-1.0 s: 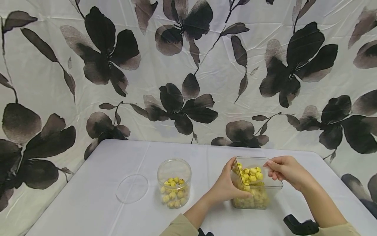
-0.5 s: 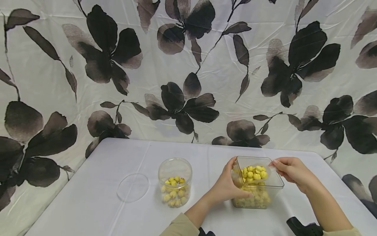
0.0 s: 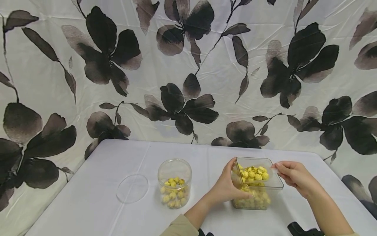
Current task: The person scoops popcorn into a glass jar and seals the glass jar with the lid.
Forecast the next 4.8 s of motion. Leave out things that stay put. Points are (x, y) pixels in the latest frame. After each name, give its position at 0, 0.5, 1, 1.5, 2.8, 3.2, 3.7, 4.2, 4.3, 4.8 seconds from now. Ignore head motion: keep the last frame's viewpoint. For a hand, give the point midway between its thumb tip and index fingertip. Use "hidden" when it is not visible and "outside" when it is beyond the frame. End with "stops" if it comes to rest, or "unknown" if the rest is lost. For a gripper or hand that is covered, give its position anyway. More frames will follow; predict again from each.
translucent plastic scoop: (259, 174) (259, 172) (260, 172) (262, 178) (261, 171) (260, 170) (258, 166) (261, 167) stops

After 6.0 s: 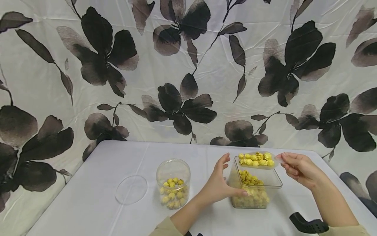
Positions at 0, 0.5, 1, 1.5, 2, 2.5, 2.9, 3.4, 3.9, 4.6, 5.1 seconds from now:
translucent plastic scoop: (260, 161) (258, 158) (254, 156) (247, 155) (233, 154) (218, 154) (203, 156) (191, 161) (185, 164) (182, 164) (186, 162)
left hand: (231, 168) (225, 167) (208, 164) (182, 163) (162, 167) (162, 171) (163, 175) stops
right hand: (271, 156) (270, 154) (266, 152) (259, 149) (244, 147) (229, 146) (215, 147) (203, 150) (195, 150) (191, 149) (195, 148)

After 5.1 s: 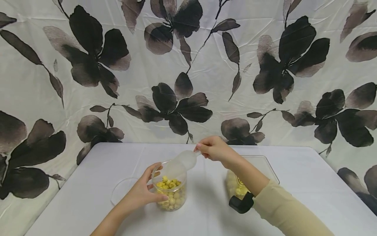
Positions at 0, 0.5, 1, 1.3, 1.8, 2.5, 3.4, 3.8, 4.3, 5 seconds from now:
translucent plastic scoop: (181, 163) (191, 159) (202, 152) (211, 150) (223, 146) (237, 145) (253, 146) (259, 145) (264, 156) (254, 171)
left hand: (160, 177) (160, 177) (160, 176) (158, 173) (158, 169) (164, 166) (191, 169) (208, 175) (224, 175) (233, 171)
right hand: (191, 148) (201, 145) (214, 141) (222, 139) (234, 138) (247, 138) (264, 140) (271, 140) (272, 146) (249, 164)

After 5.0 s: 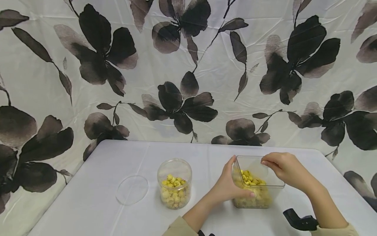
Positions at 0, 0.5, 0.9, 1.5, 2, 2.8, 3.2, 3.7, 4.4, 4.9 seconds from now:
translucent plastic scoop: (259, 172) (259, 177) (252, 179) (251, 179) (255, 174) (257, 177) (258, 177) (255, 176) stops
right hand: (255, 164) (256, 168) (247, 170) (247, 170) (255, 170) (254, 166) (255, 166) (253, 166) stops

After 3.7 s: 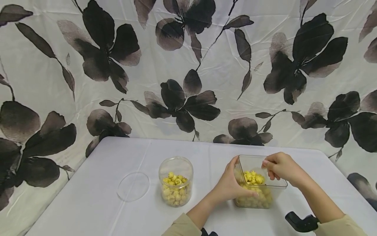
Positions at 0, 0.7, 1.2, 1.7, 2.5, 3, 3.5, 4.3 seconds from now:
right hand: (255, 165) (257, 164) (255, 164) (258, 167) (261, 167) (261, 165) (266, 166) (271, 165)

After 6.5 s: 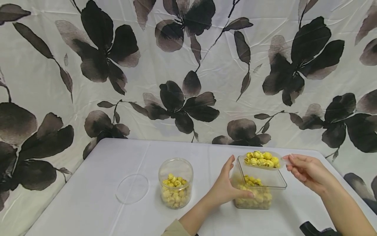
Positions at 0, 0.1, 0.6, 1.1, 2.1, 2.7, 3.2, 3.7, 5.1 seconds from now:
translucent plastic scoop: (266, 160) (265, 159) (262, 157) (256, 154) (234, 151) (222, 150) (208, 153) (195, 161) (204, 152)
left hand: (236, 170) (236, 169) (232, 166) (223, 161) (197, 155) (175, 152) (169, 163) (169, 172) (169, 174)
right hand: (279, 157) (278, 156) (276, 153) (270, 150) (246, 145) (234, 143) (220, 145) (204, 150) (216, 143)

